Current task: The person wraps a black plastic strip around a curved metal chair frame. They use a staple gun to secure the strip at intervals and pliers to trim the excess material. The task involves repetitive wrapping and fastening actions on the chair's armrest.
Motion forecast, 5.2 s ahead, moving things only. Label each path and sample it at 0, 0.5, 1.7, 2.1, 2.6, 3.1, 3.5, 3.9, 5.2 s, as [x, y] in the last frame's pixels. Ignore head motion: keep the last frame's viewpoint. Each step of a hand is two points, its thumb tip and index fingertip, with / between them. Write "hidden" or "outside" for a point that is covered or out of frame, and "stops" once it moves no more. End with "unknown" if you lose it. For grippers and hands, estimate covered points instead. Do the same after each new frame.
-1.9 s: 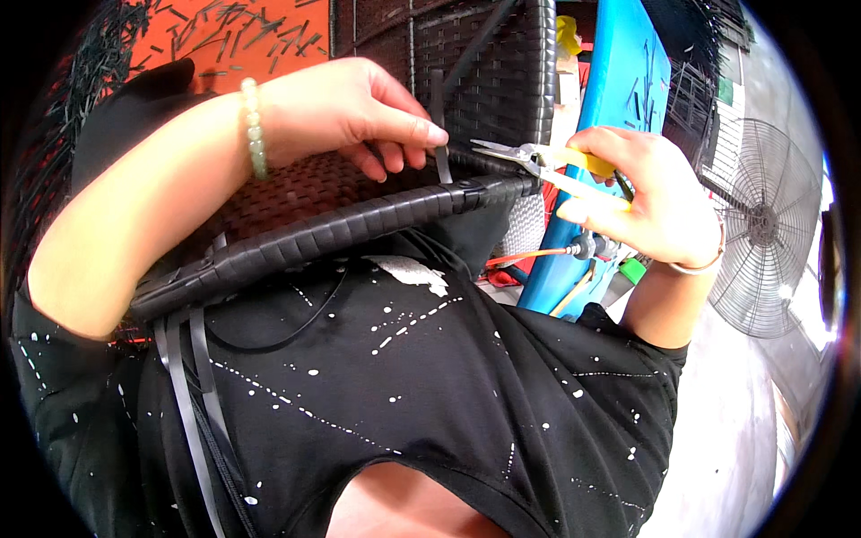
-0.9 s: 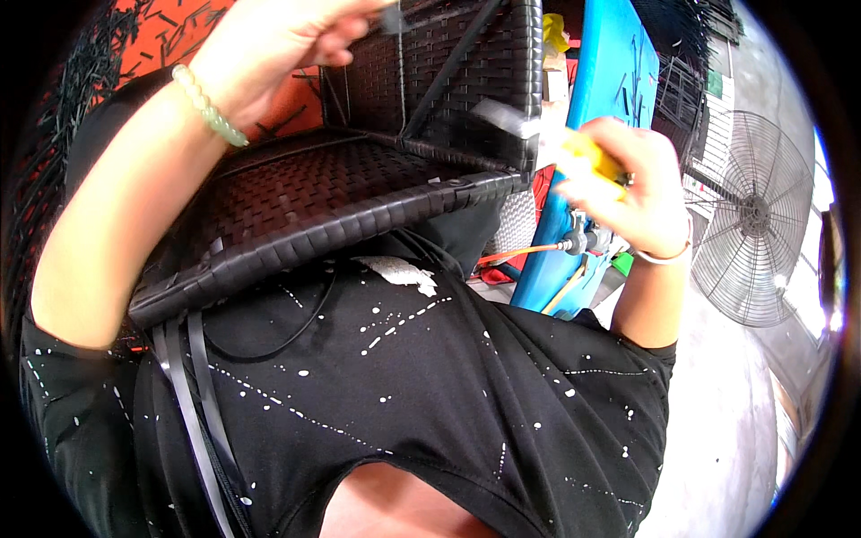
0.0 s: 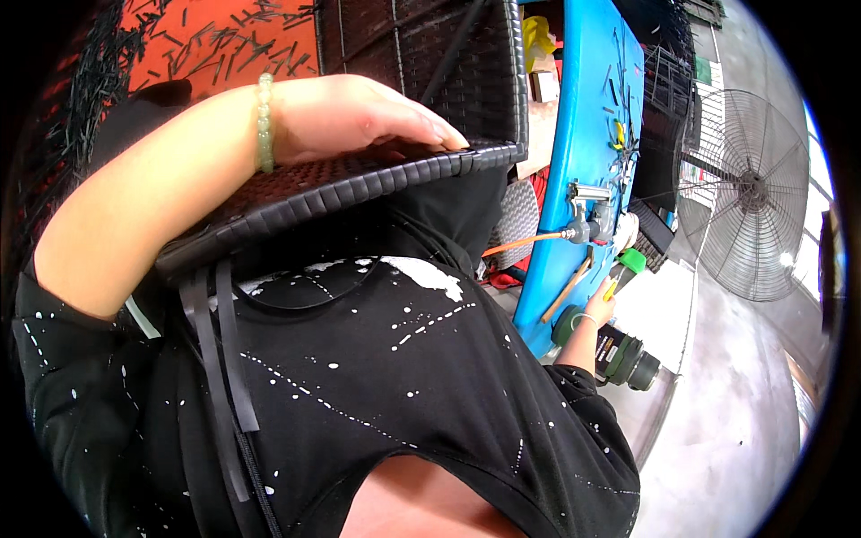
black woven chair frame: [383, 155] [349, 147] [409, 119] [426, 122] [392, 118] [384, 115] [372, 106] [382, 102] [352, 108]
yellow-handled cutting pliers: [612, 286] [587, 265] hidden hidden hidden hidden hidden hidden hidden
black plastic strip: [231, 350] [231, 350] [190, 256] [218, 199] [211, 182] [185, 158] [206, 133] [211, 144] [238, 157]
left hand: [436, 128]/[451, 150] [397, 56]/[406, 68] [188, 252]/[188, 212] [192, 163]/[235, 196] [187, 105]/[168, 197] [192, 76]/[206, 96] [190, 134]/[214, 85] [180, 169]/[205, 128] [205, 156]/[224, 151]
right hand: [607, 277]/[606, 293] [577, 256]/[583, 271] [243, 223]/[260, 176] [248, 206]/[261, 171] [228, 214]/[246, 178] [232, 219]/[222, 177] [241, 219]/[220, 200] [248, 214]/[226, 197] [260, 287]/[261, 280]

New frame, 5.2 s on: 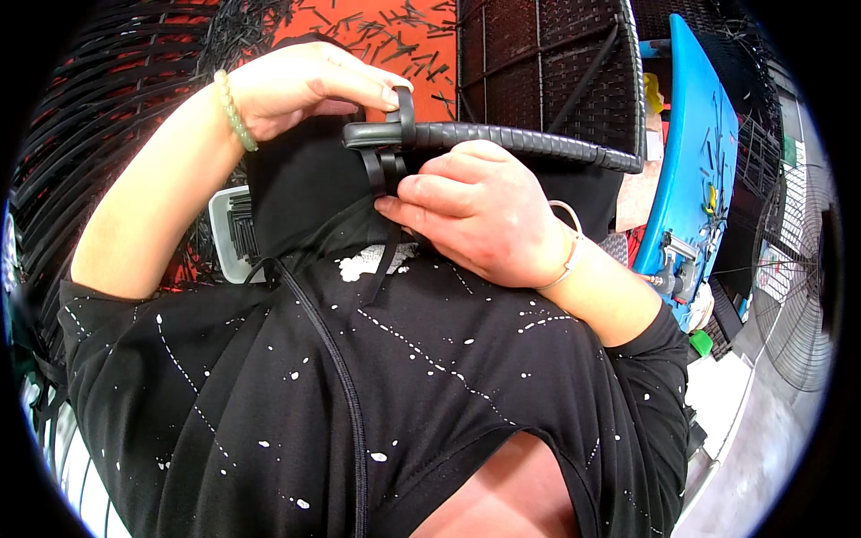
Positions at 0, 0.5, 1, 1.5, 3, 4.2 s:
black woven chair frame: [511, 108] [516, 106] [536, 91] [519, 76] [538, 88] [555, 121]
black plastic strip: [406, 114] [405, 123] [397, 121] [402, 130] [386, 196] [395, 171]
left hand: [387, 97]/[401, 102] [380, 120]/[398, 135] [377, 114]/[393, 129] [369, 113]/[394, 118] [352, 213]/[379, 177] [375, 196]/[347, 191]
right hand: [407, 224]/[412, 217] [406, 224]/[411, 216] [415, 164]/[428, 160] [432, 164]/[437, 148] [422, 182]/[411, 134] [425, 167]/[433, 151]

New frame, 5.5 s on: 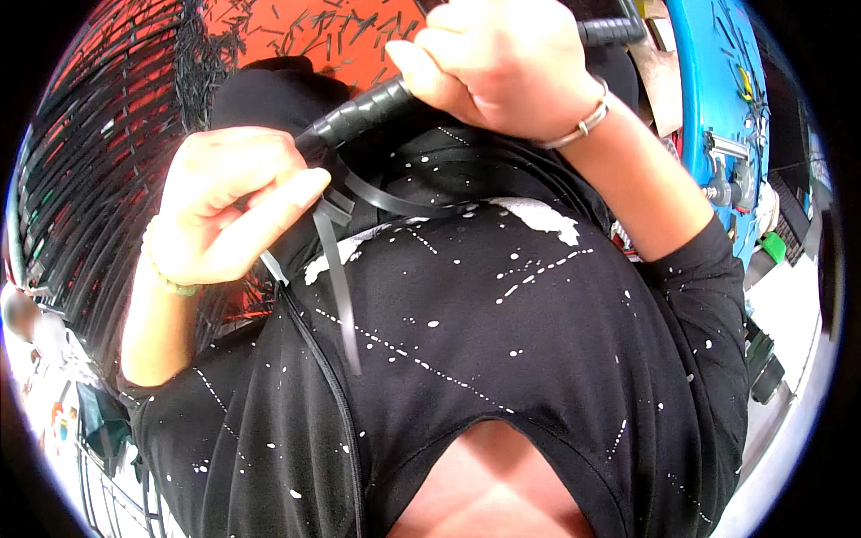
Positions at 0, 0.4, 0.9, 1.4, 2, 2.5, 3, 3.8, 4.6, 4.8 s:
black woven chair frame: [417, 87] [446, 59] [415, 59] [390, 42] outside outside outside outside stops
gray pneumatic staple gun: [733, 172] [733, 172] [733, 172] [733, 172] [733, 172] [733, 172] [724, 173] [665, 61] [520, 110] [516, 114]
black plastic strip: [307, 161] [352, 113] hidden hidden hidden hidden hidden hidden hidden hidden
left hand: [313, 180]/[278, 207] [343, 111]/[314, 153] [297, 63]/[300, 79] [291, 53]/[297, 58] outside [273, 3]/outside outside outside/[350, 3] outside/[361, 2] outside/[361, 4]
right hand: [404, 56]/[451, 66] [416, 15]/[465, 25] [404, 7]/[437, 17] outside [452, 109]/[399, 70] [696, 123]/[699, 113] [738, 190]/[722, 184] [647, 95]/[653, 57] [563, 137]/[539, 66] [558, 140]/[535, 70]

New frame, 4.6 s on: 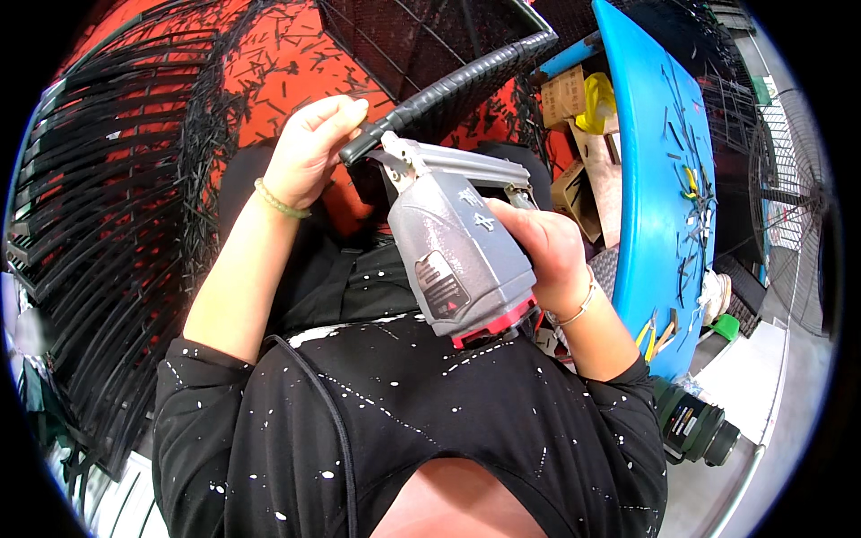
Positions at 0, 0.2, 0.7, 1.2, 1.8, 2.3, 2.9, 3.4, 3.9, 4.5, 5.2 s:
black woven chair frame: [437, 74] [434, 75] [436, 81] [437, 95] [442, 95] [445, 90] [443, 87] [444, 88] [446, 81] [448, 99] [392, 134]
gray pneumatic staple gun: [460, 235] [457, 238] [445, 245] [441, 249] [443, 246] [439, 243] [442, 237] [443, 226] [440, 222] [686, 264] [675, 285]
black plastic strip: hidden hidden hidden hidden hidden hidden hidden hidden hidden [369, 127] [258, 202]
left hand: [358, 107]/[356, 127] [357, 108]/[355, 128] [335, 107]/[337, 128] [326, 105]/[340, 118] [329, 103]/[343, 118] [327, 104]/[339, 116] [326, 108]/[336, 117] [327, 106]/[334, 113] [325, 102]/[332, 115] [390, 159]/[375, 136] [266, 220]/[263, 193]
right hand: [496, 258]/[478, 200] [492, 260]/[475, 204] [480, 260]/[463, 207] [476, 255]/[459, 207] [479, 255]/[463, 205] [476, 257]/[463, 206] [476, 250]/[464, 200] [484, 225]/[466, 185] [481, 229]/[473, 184] [674, 262]/[674, 251] [676, 272]/[662, 275]

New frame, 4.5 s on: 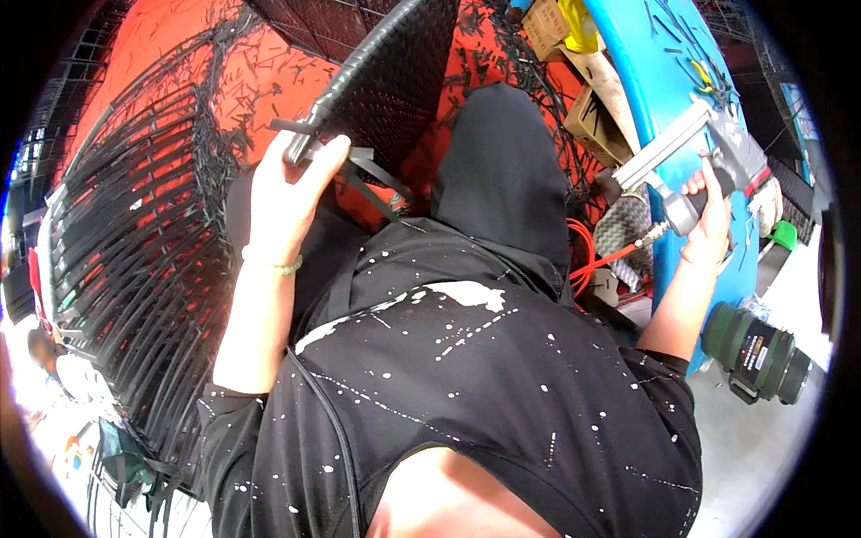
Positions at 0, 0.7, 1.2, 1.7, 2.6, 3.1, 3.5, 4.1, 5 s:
black woven chair frame: [377, 67] [363, 118] [338, 157] [331, 141] [325, 143] [331, 153] [337, 157] [337, 166] [354, 155]
yellow-handled cutting pliers: hidden hidden [709, 245] [735, 129] [314, 178] [309, 173] [700, 122] hidden hidden
gray pneumatic staple gun: [706, 159] [714, 193] [687, 175] stops
black plastic strip: [293, 128] [252, 223] [265, 220] [265, 220] [265, 220] hidden hidden hidden hidden
black plastic strip: [370, 195] [370, 195] [370, 195] [370, 195] [370, 195] [370, 195] [370, 195] [277, 244] [244, 174]
left hand: [341, 145]/[325, 129] [270, 235]/[261, 212] [328, 240]/[298, 216] [344, 265]/[293, 198] [343, 261]/[295, 204] [339, 260]/[290, 196] [251, 226]/[275, 213] [277, 250]/[277, 239] [231, 144]/[219, 226]
right hand: [705, 164]/[702, 152] [714, 178]/[701, 185] [701, 233]/[728, 234] [724, 147]/[725, 135] [343, 167]/[314, 128] [354, 150]/[328, 118] [675, 125]/[712, 103] [715, 206]/[745, 218] [276, 187]/[299, 172]

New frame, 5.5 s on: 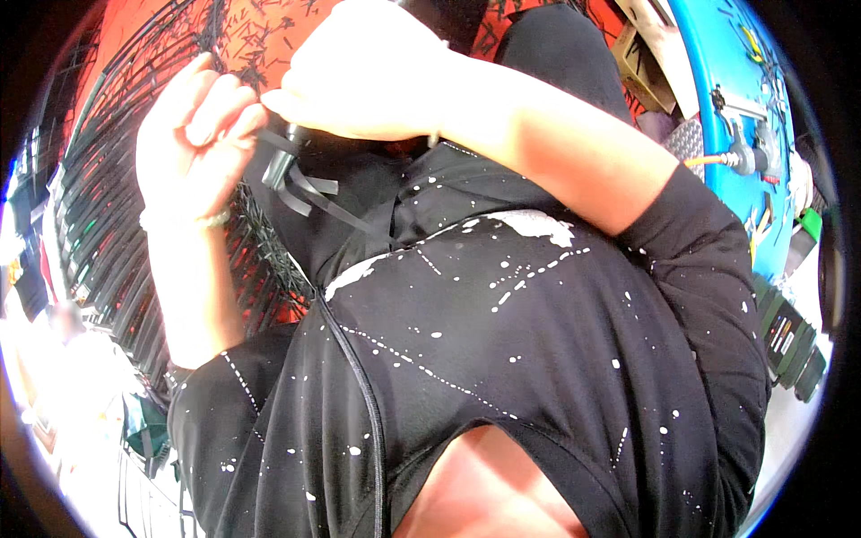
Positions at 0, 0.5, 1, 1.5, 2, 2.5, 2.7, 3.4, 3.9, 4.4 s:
black woven chair frame: [377, 67] [335, 24] [304, 45] [285, 57] [345, 33] [355, 29] [343, 33] [335, 26] [310, 31] [392, 13]
black plastic strip: [262, 134] [270, 113] [276, 115] [313, 116] [314, 111] [338, 112] [333, 110] [303, 131] [311, 191] [295, 145]
left hand: [199, 61]/[169, 130] [241, 72]/[233, 123] [270, 138]/[242, 89] [287, 126]/[286, 98] [276, 108]/[292, 98] [314, 124]/[322, 119] [311, 126]/[316, 124] [282, 128]/[304, 109] [302, 200]/[295, 162] [295, 178]/[286, 147]
right hand: [286, 118]/[322, 100] [318, 160]/[278, 139] [339, 152]/[295, 136] [350, 170]/[295, 178] [369, 191]/[324, 193] [370, 191]/[325, 191] [369, 189]/[322, 193] [297, 161]/[264, 165] [307, 215]/[266, 214] [313, 146]/[288, 135]

